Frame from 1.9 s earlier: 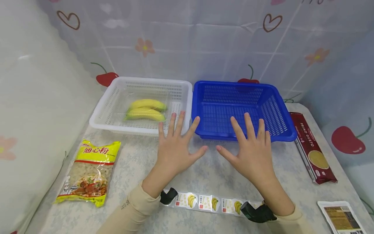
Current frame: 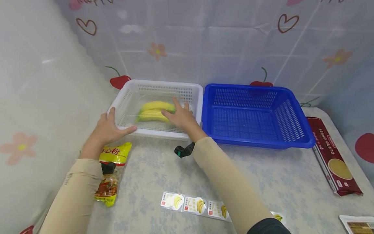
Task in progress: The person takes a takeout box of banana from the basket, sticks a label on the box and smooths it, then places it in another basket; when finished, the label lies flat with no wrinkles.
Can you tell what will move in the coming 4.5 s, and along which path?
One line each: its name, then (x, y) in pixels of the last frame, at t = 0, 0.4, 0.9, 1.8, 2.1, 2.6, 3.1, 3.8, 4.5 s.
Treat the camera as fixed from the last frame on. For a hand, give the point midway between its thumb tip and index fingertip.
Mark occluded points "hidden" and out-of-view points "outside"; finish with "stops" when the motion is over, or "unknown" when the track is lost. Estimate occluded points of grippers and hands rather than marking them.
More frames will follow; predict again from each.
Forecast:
clear plastic box of bananas: (156, 109) (157, 109) (158, 109) (159, 108) (157, 103) (162, 104) (172, 118) (187, 145) (201, 159)
left hand: (126, 117) (126, 118) (127, 119) (126, 119) (127, 119) (127, 119) (126, 119) (127, 119) (134, 114)
right hand: (169, 103) (171, 102) (170, 104) (175, 96) (176, 93) (187, 93) (203, 109) (222, 137) (238, 152)

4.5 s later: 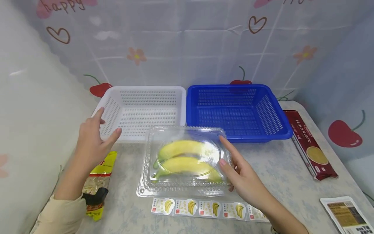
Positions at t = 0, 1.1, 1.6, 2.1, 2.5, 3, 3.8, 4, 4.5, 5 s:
clear plastic box of bananas: (185, 160) (211, 172) (225, 170) (234, 169) (237, 168) stops
left hand: (115, 121) (184, 176) (200, 172) (210, 171) (213, 169) (191, 174) (155, 198) (157, 202) (160, 206) (159, 210)
right hand: (221, 149) (245, 164) (256, 164) (264, 162) (268, 162) (276, 157) (179, 195) (165, 203) (169, 203) (167, 210)

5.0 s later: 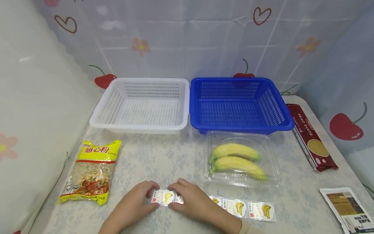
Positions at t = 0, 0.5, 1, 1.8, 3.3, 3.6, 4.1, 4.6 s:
white banana label sticker: (163, 197) (163, 197) (163, 197) (163, 198) (163, 197) (157, 195) (154, 188) (168, 184)
left hand: (161, 198) (160, 198) (161, 198) (162, 200) (160, 193) (154, 190) (150, 186) (164, 180)
right hand: (169, 197) (168, 198) (168, 198) (168, 199) (167, 199) (166, 197) (164, 188) (174, 185)

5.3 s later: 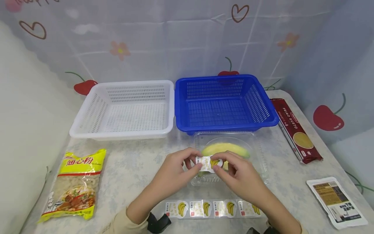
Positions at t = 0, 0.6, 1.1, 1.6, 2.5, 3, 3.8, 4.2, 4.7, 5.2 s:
clear plastic box of bananas: (228, 156) (228, 156) (228, 156) (228, 156) (228, 156) (228, 156) (228, 156) (229, 158) (226, 160) (218, 166)
white banana label sticker: (207, 164) (231, 150) (230, 153) (228, 152) (229, 153) (230, 155) (230, 153) (230, 153) (228, 155) (220, 161)
left hand: (204, 162) (228, 149) (226, 150) (226, 153) (224, 156) (223, 155) (209, 153) (211, 154) (207, 158) (194, 166)
right hand: (213, 165) (235, 150) (235, 151) (235, 155) (237, 156) (239, 156) (267, 109) (264, 107) stops

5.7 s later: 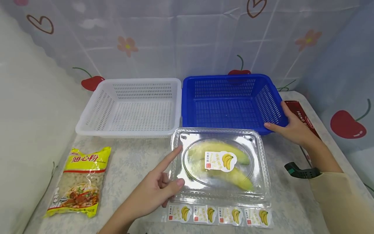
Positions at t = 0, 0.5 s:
clear plastic box of bananas: (219, 166) (224, 116)
white banana label sticker: (220, 161) (221, 111)
left hand: (183, 164) (186, 121)

